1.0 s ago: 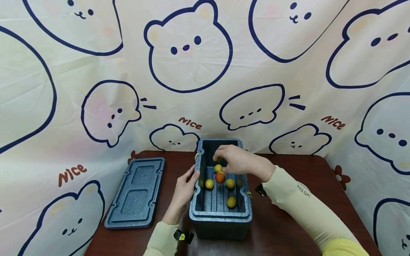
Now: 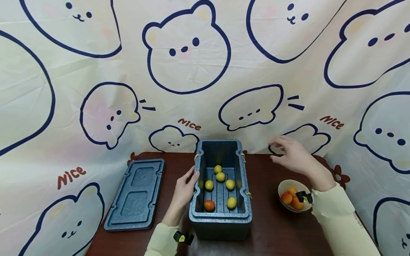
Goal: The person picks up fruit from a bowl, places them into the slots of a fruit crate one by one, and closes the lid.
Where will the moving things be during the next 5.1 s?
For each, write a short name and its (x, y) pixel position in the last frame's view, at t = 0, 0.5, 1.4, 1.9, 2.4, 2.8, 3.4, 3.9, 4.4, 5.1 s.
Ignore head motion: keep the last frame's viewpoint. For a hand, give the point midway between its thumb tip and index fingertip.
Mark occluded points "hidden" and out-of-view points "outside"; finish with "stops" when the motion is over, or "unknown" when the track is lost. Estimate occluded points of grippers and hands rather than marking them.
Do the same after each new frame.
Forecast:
red-orange peach: (292, 193) (292, 193) (292, 193) (290, 193) (291, 189) (294, 185) (295, 180) (294, 174) (285, 161) (271, 152)
right hand: (265, 152) (284, 174) (286, 191) (285, 194) (285, 190) (286, 187) (286, 181) (286, 175) (276, 162) (262, 153)

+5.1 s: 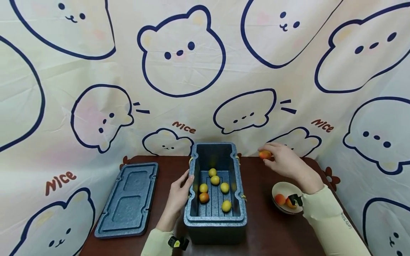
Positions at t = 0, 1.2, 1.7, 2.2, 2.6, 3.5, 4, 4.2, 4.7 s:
red-orange peach: (265, 154) (236, 153) (226, 154) (216, 158) (213, 160) (214, 188) stops
right hand: (256, 155) (227, 155) (218, 157) (208, 161) (205, 163) (204, 165) (209, 162) (217, 158) (252, 151)

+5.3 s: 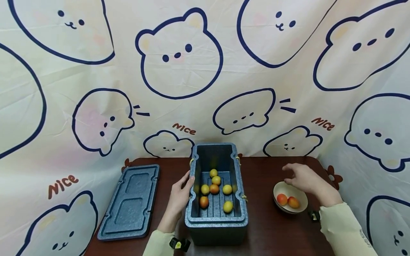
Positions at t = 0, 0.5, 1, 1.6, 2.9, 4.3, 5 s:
red-orange peach: (282, 199) (282, 199) (281, 199) (282, 200) (286, 190) (282, 174) (272, 165)
right hand: (279, 175) (280, 195) (277, 201) (277, 201) (279, 191) (274, 176) (265, 167)

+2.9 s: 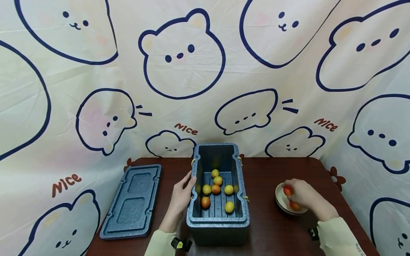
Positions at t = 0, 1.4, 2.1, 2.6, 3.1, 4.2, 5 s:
red-orange peach: (288, 191) (284, 175) (274, 166) (269, 160) (260, 154) (238, 151) (225, 155)
right hand: (281, 192) (276, 176) (267, 167) (261, 162) (253, 156) (229, 154) (216, 158)

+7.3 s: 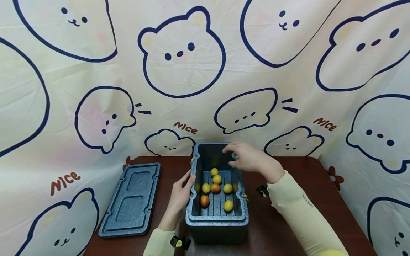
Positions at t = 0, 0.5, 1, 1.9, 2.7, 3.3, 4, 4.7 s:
red-orange peach: hidden (293, 203) (293, 203) (293, 203) (290, 202) (290, 199) (290, 188) (287, 180)
right hand: (222, 159) (254, 152) (278, 168) (283, 199) (284, 204) (284, 200) (284, 190) (280, 183)

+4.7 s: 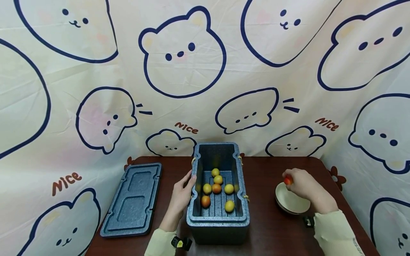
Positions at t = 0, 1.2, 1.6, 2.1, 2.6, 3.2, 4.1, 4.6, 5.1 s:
red-orange peach: (288, 181) (266, 163) (256, 158) (246, 156) (235, 154) (222, 156) (222, 172) stops
right hand: (281, 183) (258, 165) (249, 161) (238, 158) (227, 158) (215, 160) (208, 161) stops

